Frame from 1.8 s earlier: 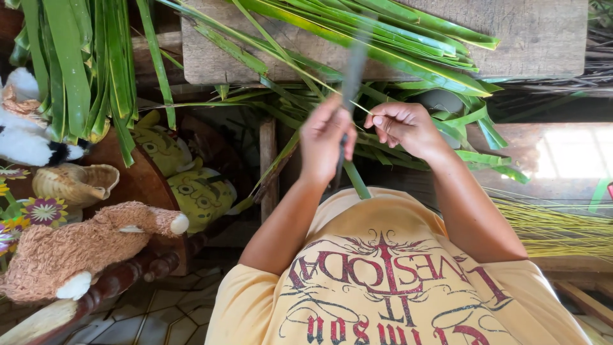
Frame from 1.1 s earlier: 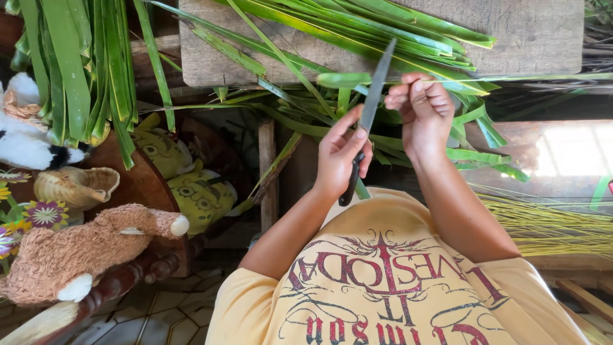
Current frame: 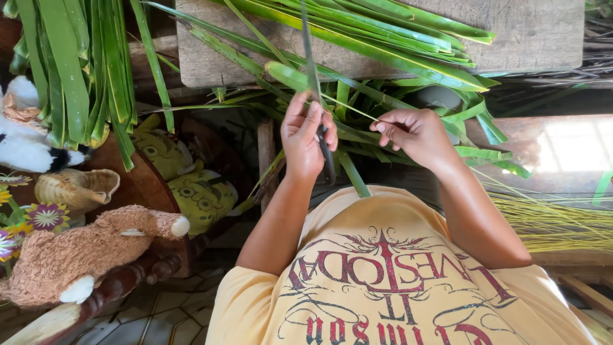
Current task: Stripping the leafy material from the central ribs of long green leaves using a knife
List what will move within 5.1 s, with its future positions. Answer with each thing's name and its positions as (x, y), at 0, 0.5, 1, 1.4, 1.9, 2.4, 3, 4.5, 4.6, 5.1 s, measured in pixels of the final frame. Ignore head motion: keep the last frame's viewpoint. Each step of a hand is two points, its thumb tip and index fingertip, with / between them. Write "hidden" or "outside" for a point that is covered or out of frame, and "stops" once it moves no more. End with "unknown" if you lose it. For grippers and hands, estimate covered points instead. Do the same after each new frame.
black-handled knife: (315, 91) (349, 101) (320, 91) (350, 103) (323, 91) (353, 104) (366, 114) (318, 93) (314, 91) (374, 112)
thin leaf rib with green remnant: (383, 123) (384, 121) (381, 128) (389, 126) (391, 135) (390, 125) (389, 119) (404, 138) (417, 139) (462, 159)
left hand: (316, 105)/(315, 89) (344, 114)/(340, 91) (320, 100)/(313, 80) (346, 115)/(342, 92) (320, 101)/(311, 77) (344, 118)/(341, 86) (359, 126)/(360, 96) (316, 108)/(309, 88) (314, 104)/(305, 82) (381, 125)/(376, 101)
right hand: (380, 126)/(375, 128) (379, 120)/(373, 121) (376, 129)/(369, 130) (364, 104)/(356, 109) (370, 118)/(363, 125) (372, 112)/(365, 112) (375, 109)/(368, 107) (385, 126)/(377, 125) (403, 126)/(395, 125) (428, 142)/(420, 141)

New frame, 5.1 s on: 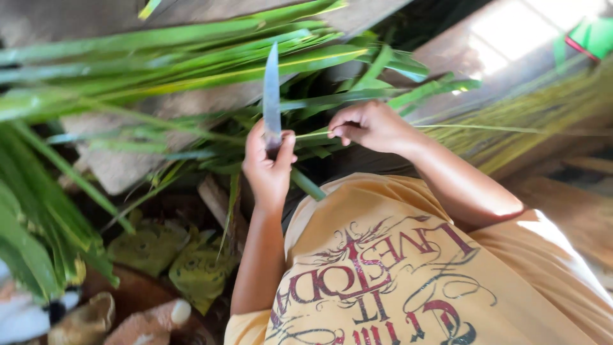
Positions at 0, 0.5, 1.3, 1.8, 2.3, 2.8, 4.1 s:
black-handled knife: (273, 129) (339, 120) (402, 117) (413, 125) (355, 113) (267, 165) (255, 149)
thin leaf rib with green remnant: (374, 127) (408, 135) (465, 117) (480, 113) hidden hidden hidden
long green palm leaf: (182, 84) (182, 84) (182, 84) (182, 84) (182, 84) (172, 93) (184, 136)
left hand: (287, 137)/(268, 120) (352, 136)/(340, 113) (414, 129)/(405, 114) (428, 136)/(419, 124) (360, 124)/(357, 107) (271, 179)/(270, 161) (258, 164)/(244, 143)
right hand: (335, 129)/(328, 132) (365, 134)/(361, 131) (420, 129)/(420, 128) (441, 128)/(441, 134) (404, 108)/(402, 93) (298, 86)/(276, 59) (259, 144)/(263, 152)

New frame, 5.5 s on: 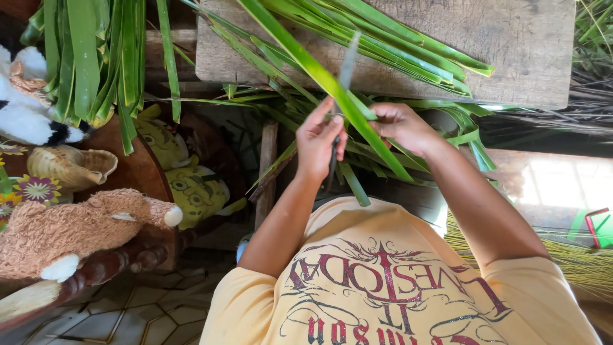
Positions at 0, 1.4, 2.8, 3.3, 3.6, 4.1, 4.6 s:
black-handled knife: (340, 103) (316, 93) (337, 114) (327, 115) (320, 116) (342, 119) (333, 109)
long green palm leaf: (326, 81) (333, 93) (339, 121) (336, 119) (329, 121) (339, 118) (344, 112)
left hand: (339, 120)/(332, 96) (320, 106)/(307, 85) (339, 127)/(332, 104) (327, 122)/(318, 100) (322, 120)/(314, 101) (341, 130)/(334, 104) (335, 120)/(328, 90)
right hand: (371, 126)/(363, 119) (381, 129)/(378, 131) (342, 116)/(341, 113) (345, 114)/(351, 112) (331, 137)/(337, 129) (349, 130)/(353, 71) (371, 133)/(365, 130)

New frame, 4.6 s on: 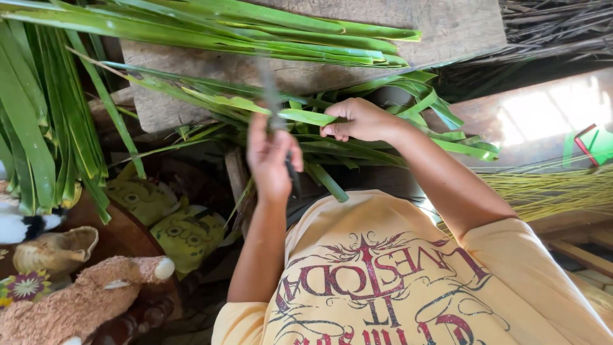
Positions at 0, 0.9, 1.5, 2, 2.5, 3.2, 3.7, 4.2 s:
black-handled knife: (277, 123) (316, 127) (266, 110) (276, 112) (275, 114) (256, 113) (268, 114) (270, 112)
long green palm leaf: (302, 116) (302, 101) (295, 116) (296, 115) (300, 116) (309, 101) (307, 122) (305, 125)
left hand: (281, 132)/(266, 107) (318, 133)/(308, 108) (273, 121)/(256, 105) (281, 125)/(265, 108) (278, 126)/(264, 108) (262, 122)/(242, 104) (273, 126)/(254, 106) (275, 121)/(264, 104)
right hand: (325, 132)/(320, 129) (325, 116)/(332, 122) (324, 125)/(320, 121) (315, 119)/(302, 115) (315, 118)/(304, 115) (330, 109)/(318, 104) (333, 134)/(332, 132) (333, 147)/(334, 135)

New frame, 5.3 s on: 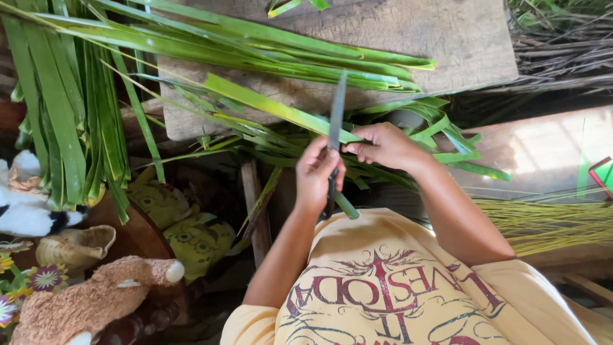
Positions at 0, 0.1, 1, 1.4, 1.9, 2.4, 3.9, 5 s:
black-handled knife: (334, 142) (310, 133) (350, 135) (335, 131) (317, 126) (311, 127) (330, 136) (299, 131)
long green palm leaf: (302, 118) (300, 119) (319, 107) (308, 101) (308, 111) (296, 114) (275, 106) (282, 112)
left hand: (336, 153)/(334, 138) (313, 142)/(311, 127) (351, 145)/(342, 128) (338, 139)/(328, 121) (321, 134)/(310, 117) (314, 134)/(305, 117) (334, 143)/(320, 123) (303, 136)/(295, 118)
right hand: (349, 150)/(348, 152) (356, 152)/(356, 158) (360, 138)/(363, 144) (355, 141)/(344, 129) (366, 147)/(358, 142) (362, 148)/(354, 144) (347, 134)/(341, 133) (356, 139)/(349, 141)

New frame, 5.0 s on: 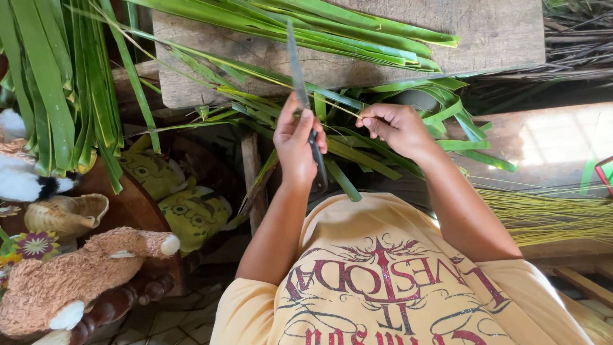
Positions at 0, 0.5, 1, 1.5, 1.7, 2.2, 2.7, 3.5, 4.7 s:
black-handled knife: (305, 105) (347, 117) (330, 109) (338, 119) (293, 102) (311, 106) (343, 119) (337, 114) (294, 102)
long green palm leaf: (287, 84) (290, 78) (292, 77) (286, 78) (280, 85) (280, 89) (281, 60) (280, 69) (280, 86)
left hand: (308, 112)/(301, 92) (346, 129)/(336, 100) (330, 122)/(321, 96) (340, 129)/(333, 103) (299, 112)/(287, 89) (314, 119)/(301, 91) (345, 132)/(331, 101) (340, 127)/(326, 98) (299, 112)/(281, 89)
right hand: (365, 118)/(357, 120) (360, 119)/(353, 123) (362, 118)/(355, 117) (357, 118)/(349, 117) (360, 120)/(352, 120) (363, 128)/(355, 135) (347, 101)/(343, 99) (351, 109)/(345, 106) (360, 111)/(356, 111)

